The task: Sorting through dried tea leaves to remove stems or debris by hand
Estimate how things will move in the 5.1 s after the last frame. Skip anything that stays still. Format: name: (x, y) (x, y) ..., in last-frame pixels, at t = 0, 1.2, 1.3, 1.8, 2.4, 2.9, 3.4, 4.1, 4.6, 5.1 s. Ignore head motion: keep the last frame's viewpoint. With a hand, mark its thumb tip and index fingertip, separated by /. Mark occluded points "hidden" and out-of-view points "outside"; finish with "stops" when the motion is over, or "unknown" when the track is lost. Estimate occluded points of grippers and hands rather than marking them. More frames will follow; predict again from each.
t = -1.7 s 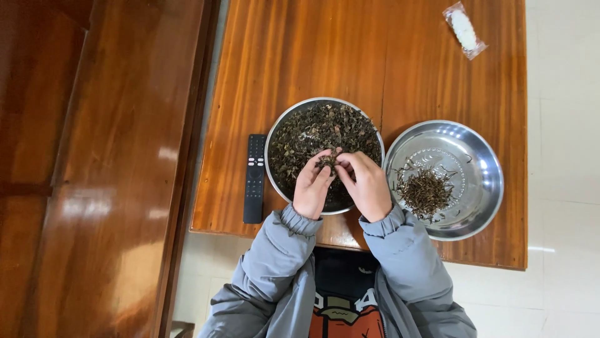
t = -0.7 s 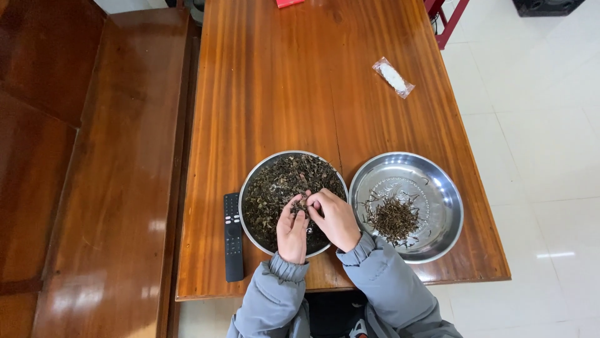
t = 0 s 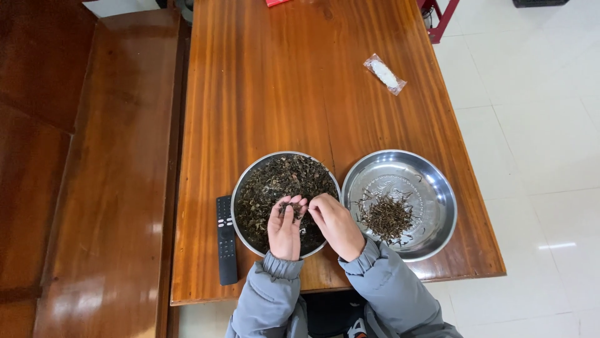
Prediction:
left hand: (289, 207)/(289, 198) (282, 204)/(292, 192) (282, 205)/(291, 192) (287, 208)/(293, 193) (289, 209)/(292, 194) (292, 209)/(292, 195) (286, 207)/(283, 197) (280, 206)/(290, 197) (269, 204)/(286, 188) (265, 206)/(286, 188)
right hand: (311, 209)/(313, 212) (309, 210)/(310, 204) (306, 211)/(308, 207) (305, 210)/(306, 210) (304, 213)/(305, 211) (305, 215)/(306, 214) (338, 216)/(336, 218) (325, 218)/(326, 212) (303, 210)/(303, 203) (287, 211)/(286, 208)

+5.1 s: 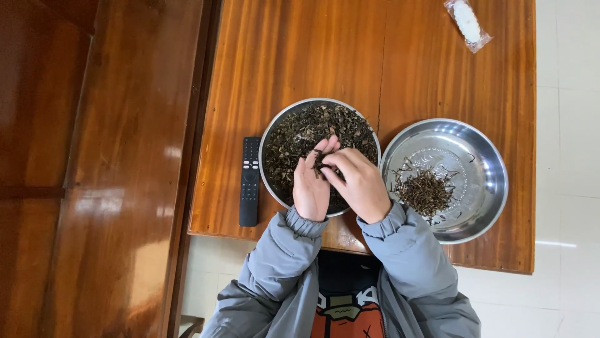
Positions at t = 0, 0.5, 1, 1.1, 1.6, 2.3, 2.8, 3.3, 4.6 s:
left hand: (301, 157)/(326, 141) (305, 158)/(328, 141) (308, 158)/(329, 144) (308, 159)/(329, 144) (310, 160)/(329, 144) (314, 161)/(330, 145) (322, 163)/(328, 149) (337, 168)/(337, 168) (328, 164)/(333, 168)
right hand: (325, 167)/(325, 164) (322, 169)/(323, 163) (327, 169)/(332, 168) (326, 168)/(331, 168) (328, 170)/(329, 166) (329, 169)/(329, 163) (337, 170)/(338, 168) (345, 172)/(342, 171) (341, 168)/(341, 172)

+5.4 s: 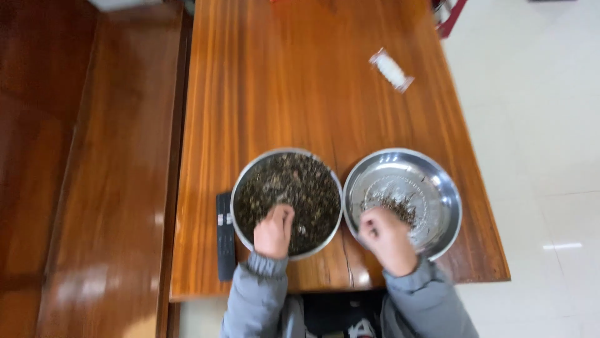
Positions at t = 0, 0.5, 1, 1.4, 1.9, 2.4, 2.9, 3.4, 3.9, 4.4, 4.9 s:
thin brown tea stem: hidden hidden hidden hidden hidden hidden hidden hidden hidden (297, 181) (342, 232)
left hand: (293, 213)/(290, 215) (292, 199)/(287, 201) (300, 203)/(296, 198) (298, 203)/(294, 197) (342, 233)/(339, 225) (303, 190)/(297, 181) (292, 190)/(294, 185) (287, 191)/(293, 187) (279, 194)/(293, 177) (298, 194)/(301, 196) (336, 234)/(341, 235)
right hand: (363, 221)/(362, 224) (398, 218)/(400, 215) (394, 219)/(398, 218) (385, 222)/(389, 220) (347, 229)/(348, 231) (399, 215)/(397, 213) (395, 221)/(400, 217) (393, 224)/(396, 219) (388, 224)/(392, 218) (373, 228)/(374, 222) (343, 234)/(338, 232)

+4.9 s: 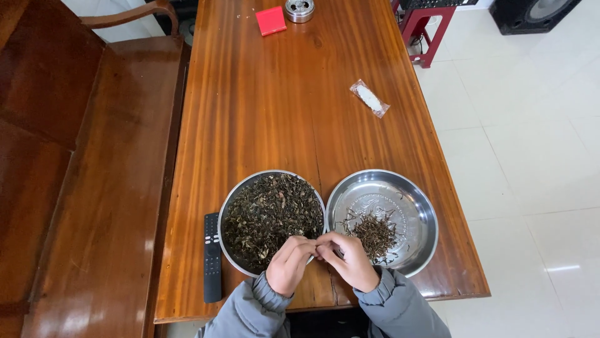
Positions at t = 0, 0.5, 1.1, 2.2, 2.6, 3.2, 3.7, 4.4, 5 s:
left hand: (311, 248)/(315, 248) (280, 256)/(265, 239) (277, 240)/(273, 232) (279, 218)/(276, 222) (274, 214)/(277, 207) (250, 211)/(244, 213) (251, 222)/(243, 227) (272, 223)/(273, 227) (321, 247)/(320, 246)
right hand: (318, 247)/(313, 246) (358, 233)/(361, 233) (365, 237)/(371, 238) (364, 238)/(367, 236) (363, 238)/(366, 236) (360, 239)/(364, 239) (357, 241)/(361, 241) (349, 245)/(353, 241) (333, 249)/(334, 243)

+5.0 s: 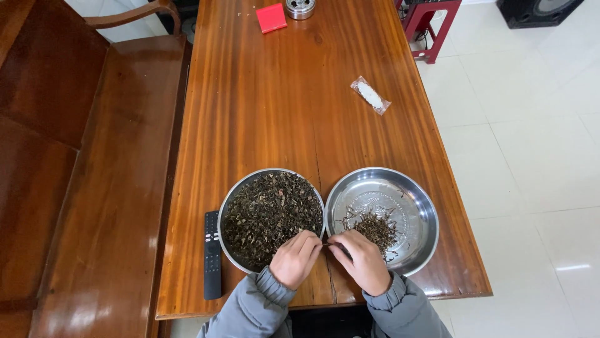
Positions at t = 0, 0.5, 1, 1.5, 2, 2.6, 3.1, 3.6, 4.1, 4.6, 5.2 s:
thin brown tea stem: (325, 244) (347, 239) hidden hidden hidden hidden hidden hidden hidden hidden hidden
left hand: (319, 245)/(319, 244) (301, 239)/(296, 230) (267, 257)/(248, 225) (267, 236)/(264, 217) (247, 205)/(243, 205) (265, 223)/(258, 222) (265, 223)/(265, 220) (266, 222)/(264, 224) (277, 229)/(277, 233) (286, 232)/(287, 237) (296, 232)/(300, 230)
right hand: (331, 247)/(332, 241) (351, 242)/(352, 235) (370, 233)/(371, 227) (366, 236)/(368, 230) (363, 233)/(364, 231) (359, 233)/(360, 231) (358, 237)/(360, 230) (357, 239)/(359, 232) (352, 240)/(354, 235) (342, 246)/(343, 240) (339, 246)/(340, 239)

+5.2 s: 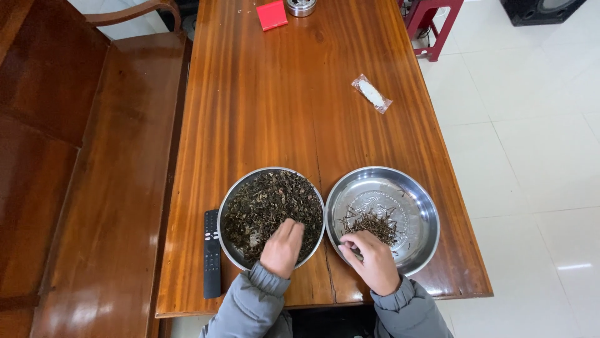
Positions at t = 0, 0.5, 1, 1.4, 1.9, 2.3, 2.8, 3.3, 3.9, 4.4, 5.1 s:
thin brown tea stem: hidden hidden hidden hidden hidden hidden hidden hidden hidden (322, 247) (360, 237)
left hand: (299, 232)/(302, 230) (314, 244)/(320, 241) (295, 240)/(303, 237) (265, 219)/(260, 221) (269, 225)/(266, 223) (269, 224)/(266, 224) (270, 225)/(270, 221) (266, 225)/(267, 220) (276, 221)/(269, 225) (316, 248)/(316, 248) (282, 253)/(262, 237)
right hand: (342, 247)/(343, 239) (323, 247)/(326, 244) (342, 243)/(343, 243) (386, 232)/(395, 239) (369, 236)/(375, 238) (362, 237)/(367, 238) (359, 239)/(362, 240) (353, 244)/(357, 240) (347, 245)/(351, 243) (325, 255)/(329, 244) (361, 242)/(364, 236)

